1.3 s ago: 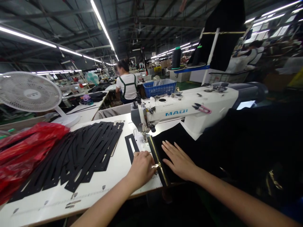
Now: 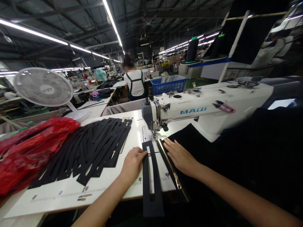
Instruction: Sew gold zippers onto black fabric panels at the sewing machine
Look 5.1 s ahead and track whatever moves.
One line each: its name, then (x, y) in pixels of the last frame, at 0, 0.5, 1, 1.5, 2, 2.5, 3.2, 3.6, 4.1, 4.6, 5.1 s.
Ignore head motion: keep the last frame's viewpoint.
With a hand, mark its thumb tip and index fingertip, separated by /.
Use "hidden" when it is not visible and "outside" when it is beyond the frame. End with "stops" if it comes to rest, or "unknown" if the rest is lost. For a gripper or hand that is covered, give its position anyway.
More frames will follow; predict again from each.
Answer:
black fabric panel with gold zipper: (192, 154) (194, 161) (197, 159) (195, 156) (195, 158) (191, 151) (192, 150) (193, 151) (192, 152) (191, 151) (186, 143)
black slotted strip: (151, 177) (167, 177) (166, 175) (159, 168) (160, 169) (163, 164) (164, 162) (165, 164) (165, 163) (163, 162) (160, 152)
left hand: (140, 157)/(148, 152) (154, 155)/(161, 150) (155, 153)/(160, 149) (153, 152)/(159, 147) (154, 152)/(161, 146) (154, 147)/(160, 142) (154, 146)/(159, 141) (154, 145)/(159, 141) (155, 146)/(159, 142) (153, 146)/(159, 141) (153, 149)/(160, 144)
right hand: (169, 152)/(162, 144) (166, 155)/(161, 146) (167, 154)/(161, 144) (163, 153)/(158, 141) (165, 151)/(162, 141) (164, 150)/(158, 140) (164, 150)/(157, 140) (163, 149)/(157, 140) (163, 150)/(157, 141) (163, 147)/(158, 138) (162, 147)/(156, 139)

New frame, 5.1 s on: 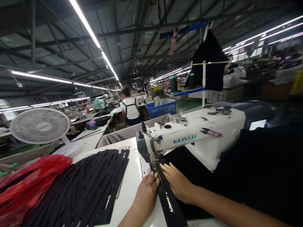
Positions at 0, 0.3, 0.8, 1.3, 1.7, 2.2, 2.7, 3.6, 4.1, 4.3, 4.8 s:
black fabric panel with gold zipper: (189, 177) (193, 183) (194, 183) (187, 173) (184, 165) (185, 166) (185, 167) (182, 160) (181, 161) stops
black slotted strip: (164, 190) (163, 188) (164, 187) (162, 178) (160, 171) (156, 174) (158, 175) (160, 168) (157, 171) stops
left hand: (155, 188)/(162, 180) (156, 199)/(163, 190) (160, 195)/(166, 192) (157, 182)/(162, 181) (154, 175)/(159, 174) (155, 184)/(158, 189) (160, 194)/(163, 193) (155, 175)/(159, 175) (155, 177)/(159, 176) (154, 174)/(157, 174) (154, 173)/(155, 174)

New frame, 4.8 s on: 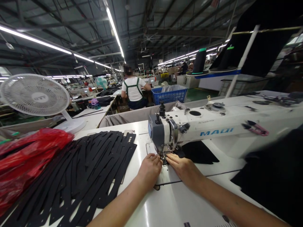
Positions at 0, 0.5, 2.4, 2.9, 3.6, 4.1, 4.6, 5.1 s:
black fabric panel with gold zipper: (195, 153) (196, 152) (201, 175) (202, 184) (202, 203) (201, 203) (203, 201) (208, 205)
black slotted strip: (164, 159) (164, 158) (196, 178) (194, 163) (188, 160) (192, 155) (192, 155) (193, 152)
left hand: (162, 162)/(162, 163) (161, 163)/(162, 163) outside/(211, 216) (195, 220)/(205, 196) (162, 167)/(165, 163) (160, 158)/(162, 160) (164, 164)/(164, 165) (166, 163)/(166, 164)

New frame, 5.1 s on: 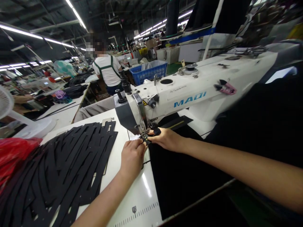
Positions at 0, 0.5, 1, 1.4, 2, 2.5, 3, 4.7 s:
black fabric panel with gold zipper: (185, 170) (183, 166) (183, 166) (183, 165) (183, 163) (172, 162) (171, 176) (188, 162)
black slotted strip: (170, 127) (171, 127) (169, 127) (170, 127) (169, 127) (161, 147) (168, 171) (158, 174)
left hand: (146, 145)/(146, 145) (147, 144)/(146, 145) (147, 143)/(145, 145) (145, 142)/(145, 145) (144, 142)/(145, 144) (150, 170)/(156, 161) (154, 148)/(154, 151) (146, 159)/(151, 151)
right hand: (152, 142)/(149, 143) (152, 141)/(148, 142) (151, 140)/(148, 142) (151, 140)/(147, 141) (149, 140)/(147, 143) (183, 163)/(174, 150) (192, 195)/(177, 189) unknown

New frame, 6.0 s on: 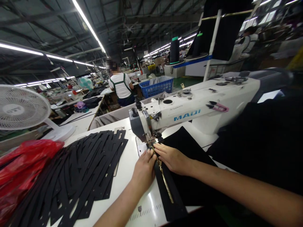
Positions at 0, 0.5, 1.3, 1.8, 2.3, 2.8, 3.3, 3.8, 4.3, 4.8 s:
black fabric panel with gold zipper: (185, 164) (184, 162) (188, 164) (181, 152) (180, 148) (178, 149) (180, 146) (173, 144) (173, 144) (179, 143)
black slotted strip: (165, 182) (163, 173) (161, 169) (158, 158) (159, 156) (158, 157) (156, 153) (155, 151) (155, 153) (154, 149)
left hand: (153, 162)/(159, 156) (152, 172)/(159, 163) (154, 175)/(160, 167) (152, 161)/(157, 155) (150, 168)/(156, 157) (151, 169)/(157, 157) (150, 165)/(157, 155) (148, 162)/(150, 162) (154, 166)/(158, 165) (152, 166)/(158, 162)
right hand: (160, 157)/(153, 150) (160, 162)/(164, 162) (176, 193)/(164, 186) (166, 170)/(159, 168) (158, 156)/(159, 154) (154, 138)/(155, 139) (161, 159)/(152, 155) (181, 138)/(186, 136) (187, 139)/(187, 137) (165, 163)/(157, 159)

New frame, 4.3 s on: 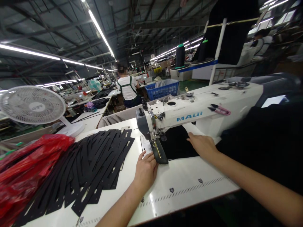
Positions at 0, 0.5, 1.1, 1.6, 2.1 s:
black fabric panel with gold zipper: (175, 144) (181, 142) (177, 137) stops
black slotted strip: (158, 150) (157, 147) (155, 144) stops
left hand: (156, 162)/(161, 162) (155, 163)/(161, 159) (154, 152)/(157, 151) (154, 150)/(157, 152) (154, 149)/(156, 150)
right hand: (189, 139)/(189, 138) (167, 161)/(160, 156) (162, 150)/(156, 148) (161, 148)/(157, 149) (161, 147)/(156, 147)

